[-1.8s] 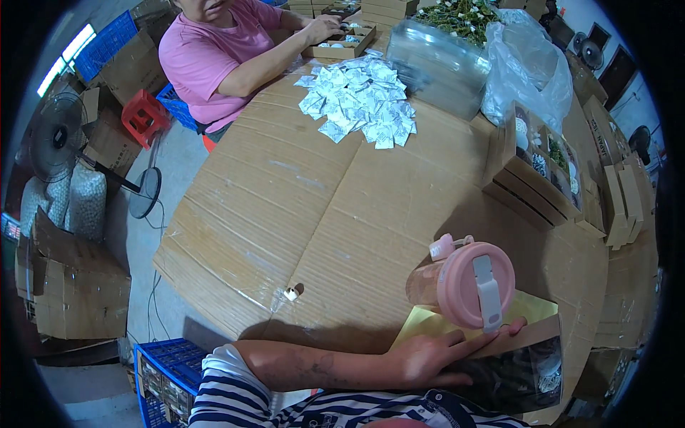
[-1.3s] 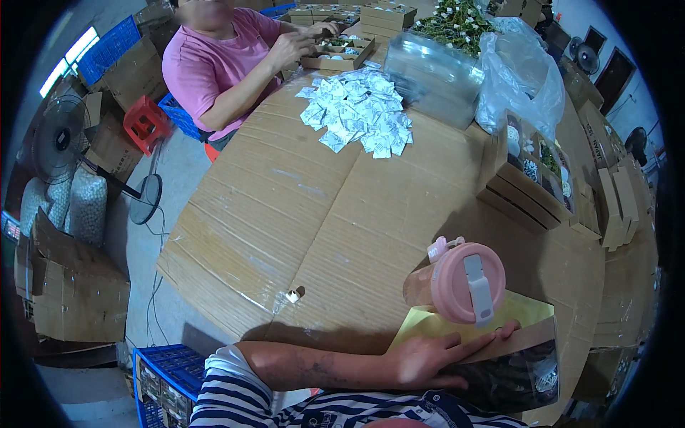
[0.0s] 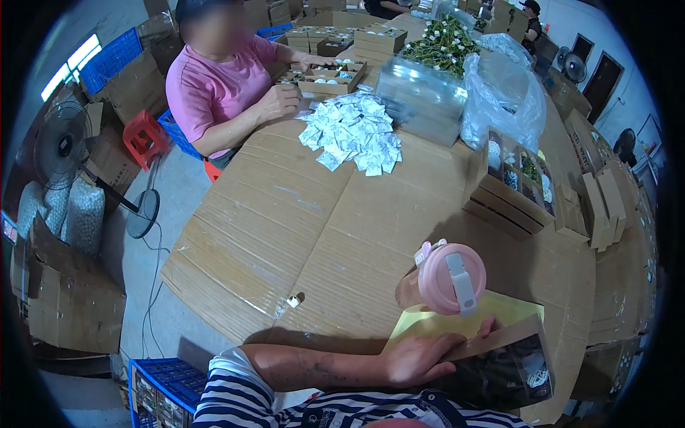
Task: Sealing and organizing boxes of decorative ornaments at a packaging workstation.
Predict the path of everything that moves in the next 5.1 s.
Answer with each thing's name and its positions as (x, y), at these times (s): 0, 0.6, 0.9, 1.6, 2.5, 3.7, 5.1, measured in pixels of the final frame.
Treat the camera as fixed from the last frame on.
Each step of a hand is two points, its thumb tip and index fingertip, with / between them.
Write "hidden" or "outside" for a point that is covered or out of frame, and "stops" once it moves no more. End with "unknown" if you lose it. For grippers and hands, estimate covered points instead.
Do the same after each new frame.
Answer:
cardboard ornament box with clear lid: (497, 366) (493, 426) outside outside outside outside outside
small metal blade: hidden hidden hidden (506, 348) (497, 313) (492, 325) (492, 328)
left hand: (449, 368)/(457, 339) (446, 423)/(474, 385) outside/(475, 423) outside/(445, 422) outside/(478, 416) (478, 341)/(482, 323) (477, 340)/(481, 323)

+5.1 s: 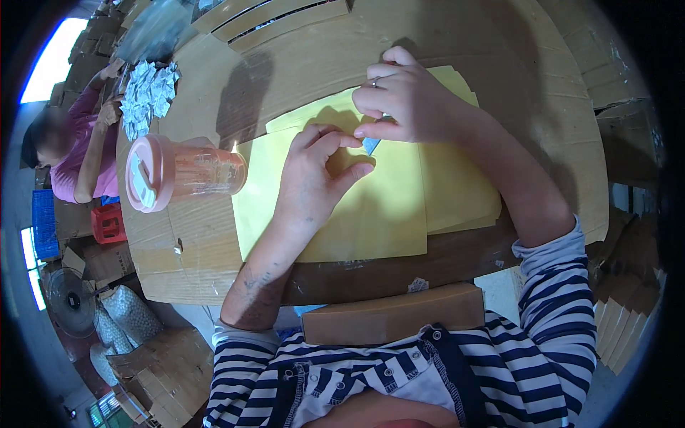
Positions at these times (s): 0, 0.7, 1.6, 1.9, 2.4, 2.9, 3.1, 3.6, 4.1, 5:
cardboard ornament box with clear lid: (393, 316) (393, 316) (393, 316) (393, 316) (393, 316) (393, 316) (393, 316) (393, 316) (415, 317) (388, 310)
small metal blade: (372, 142) (383, 135) (375, 119) (369, 105) (371, 108) (368, 109) (369, 110) (368, 105) (366, 108) (374, 103)
clear sealing sticker: hidden hidden hidden (323, 73) (334, 73) (337, 76) (339, 79) (347, 95) (416, 204) (301, 282)
left hand: (366, 168)/(353, 145) (379, 163)/(365, 151) (344, 130)/(319, 98) (349, 145)/(309, 90) (351, 144)/(315, 89) (350, 142)/(324, 87) (350, 144)/(326, 90) (358, 193)/(322, 97) (384, 317)/(394, 218) (297, 292)/(284, 272)
right hand: (364, 131)/(380, 114) (380, 132)/(398, 112) (374, 113)/(395, 99) (365, 94)/(394, 86) (367, 97)/(391, 88) (365, 98)/(393, 90) (365, 100)/(394, 91) (364, 87)/(389, 79) (361, 94)/(389, 87) (367, 92)/(395, 81)

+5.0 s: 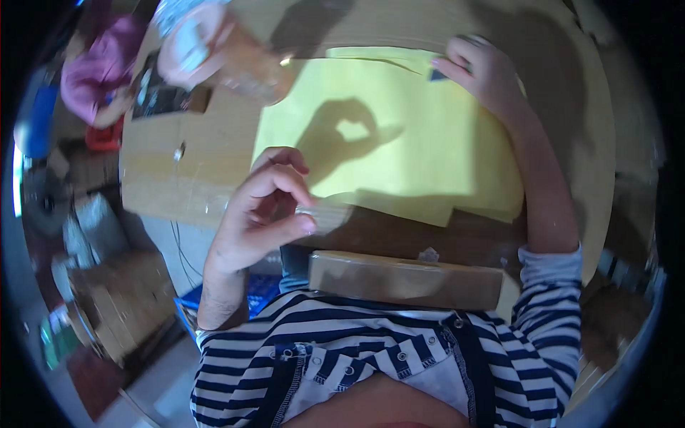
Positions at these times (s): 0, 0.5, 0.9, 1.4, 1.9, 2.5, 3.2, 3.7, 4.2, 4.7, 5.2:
cardboard ornament box with clear lid: (405, 281) (405, 281) (385, 259) (401, 251) (433, 243) (422, 249) (419, 222) (436, 75) (503, 54) (473, 130) outside
small metal blade: (438, 75) (475, 58) (429, 241) (478, 243) (522, 221) (521, 241) (509, 174) (574, 160) (606, 121) hidden hidden
clear sealing sticker: (324, 214) (312, 255) (313, 254) (318, 239) (358, 222) hidden hidden hidden hidden hidden hidden
left hand: (314, 225)/(311, 197) (308, 260)/(302, 249) (309, 259)/(299, 248) (316, 246)/(306, 237) (355, 227)/(348, 216) (379, 218)/(381, 192) (336, 206)/(344, 143) (279, 78)/(322, 63) (327, 107)/(352, 54) (408, 131)/(406, 67) (376, 21)/(405, 4)
right hand: (436, 62)/(464, 65) (469, 44)/(488, 48) (406, 292)/(398, 210) (435, 276)/(473, 213) (498, 250)/(512, 201) (488, 280)/(513, 212) (503, 215)/(514, 128) (590, 198)/(544, 99) (589, 126)/(577, 85) (611, 71)/(539, 33) (549, 71)/(530, 62)

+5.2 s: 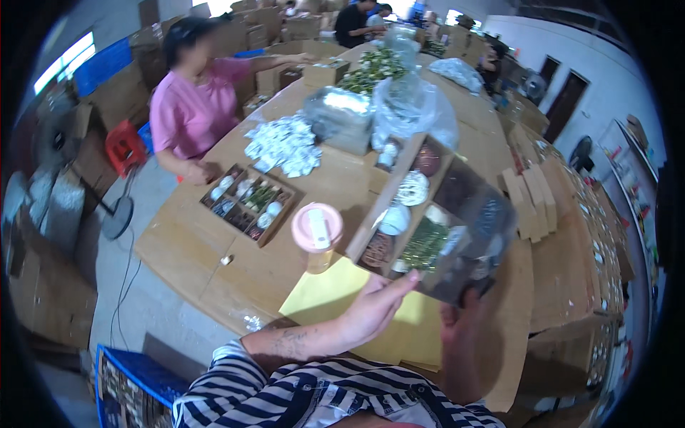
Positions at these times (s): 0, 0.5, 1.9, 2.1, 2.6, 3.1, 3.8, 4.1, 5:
cardboard ornament box with clear lid: (431, 221) (424, 145) (426, 166) stops
cardboard ornament box with clear lid: (248, 203) (248, 203) (256, 207) (267, 204) (287, 201) (292, 199) (281, 173) (237, 138) (341, 372)
small metal blade: hidden hidden (439, 285) (437, 285) (392, 229) (350, 181) hidden hidden hidden
left hand: (405, 272)/(414, 262) (232, 208)/(220, 196) (236, 225)/(209, 185) (249, 222)/(223, 186) (267, 220)/(241, 188) (273, 222)/(248, 193) (268, 210)/(227, 177) (212, 198)/(173, 170) (283, 350)/(297, 340)
right hand: (473, 284)/(465, 279) (475, 164)/(468, 171) (427, 280)/(433, 280) (428, 280)/(431, 280) (373, 232)/(375, 220) (335, 178)/(340, 178) (317, 145)/(324, 136) (310, 124)/(323, 82) (405, 365)/(416, 347)

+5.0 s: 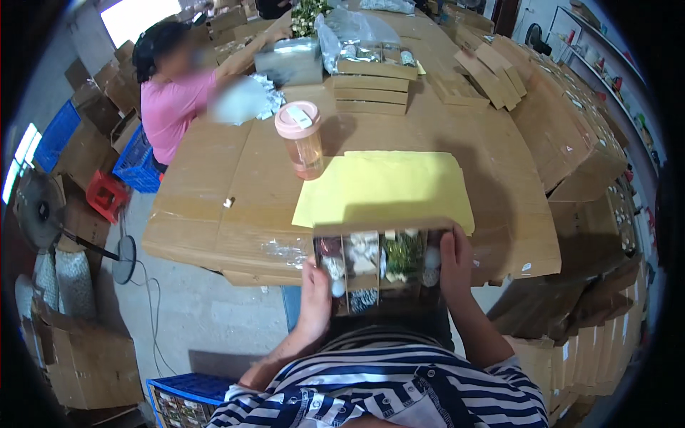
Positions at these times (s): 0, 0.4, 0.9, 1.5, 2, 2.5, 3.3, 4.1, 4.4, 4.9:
cardboard ornament box with clear lid: (381, 270) (388, 301) (395, 293) (387, 281) stops
small metal blade: hidden hidden (445, 220) (399, 186) (402, 191) (404, 192) (401, 175) (399, 191) stops
yellow sticker backing sheet: (375, 193) (375, 193) (375, 193) (375, 205) (344, 205) (325, 196) (320, 207) stops
left hand: (315, 266)/(326, 254) (345, 322)/(317, 276) (351, 316)/(364, 288) (375, 231)/(374, 200) (357, 218)/(339, 194) (392, 211)/(382, 172) (388, 204)/(383, 182) (394, 211)/(385, 182) (396, 208)/(386, 181) (390, 213)/(385, 185)
right hand: (440, 234)/(444, 219) (426, 319)/(434, 288) (446, 223)/(450, 213) (399, 195)/(407, 185) (402, 196)/(415, 190) (401, 197)/(416, 191) (412, 182)/(412, 172) (404, 193)/(409, 182) stops

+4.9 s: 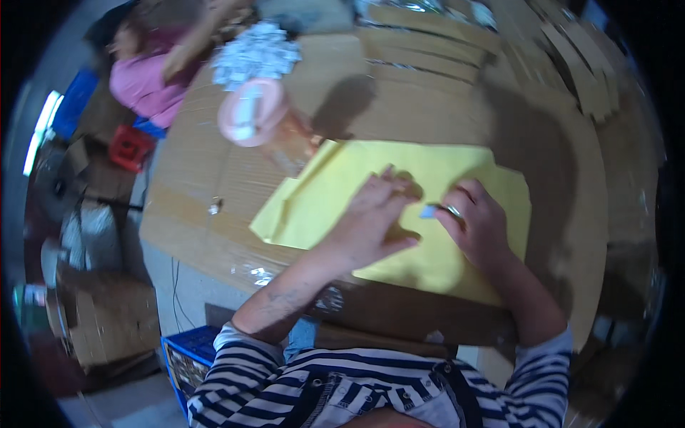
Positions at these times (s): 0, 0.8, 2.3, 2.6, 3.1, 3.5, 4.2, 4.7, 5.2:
cardboard ornament box with clear lid: (380, 340) (380, 340) (380, 340) (380, 340) (380, 340) (380, 340) (380, 340) (380, 340) (402, 360)
small metal blade: (432, 211) (421, 218) (416, 228) (418, 224) (419, 219) (425, 205) (425, 208) (431, 206) (431, 202)
clear sealing sticker: hidden hidden hidden (406, 242) (403, 138) (412, 152) (426, 168) (457, 275) (424, 287)
left hand: (413, 240)/(415, 199) (400, 245)/(413, 199) (393, 246)/(398, 230) (392, 245)/(393, 237) (398, 213)/(385, 154) (404, 226)/(405, 164) (398, 227)/(413, 175) (400, 349)/(436, 281) (381, 361)/(409, 301)
right hand: (437, 214)/(448, 205) (431, 221)/(438, 210) (426, 232)/(435, 221) (427, 227)/(435, 218) (429, 225)/(438, 217) (435, 211)/(445, 203) (437, 209)/(444, 205) (441, 205)/(450, 198) (441, 199)/(452, 194)

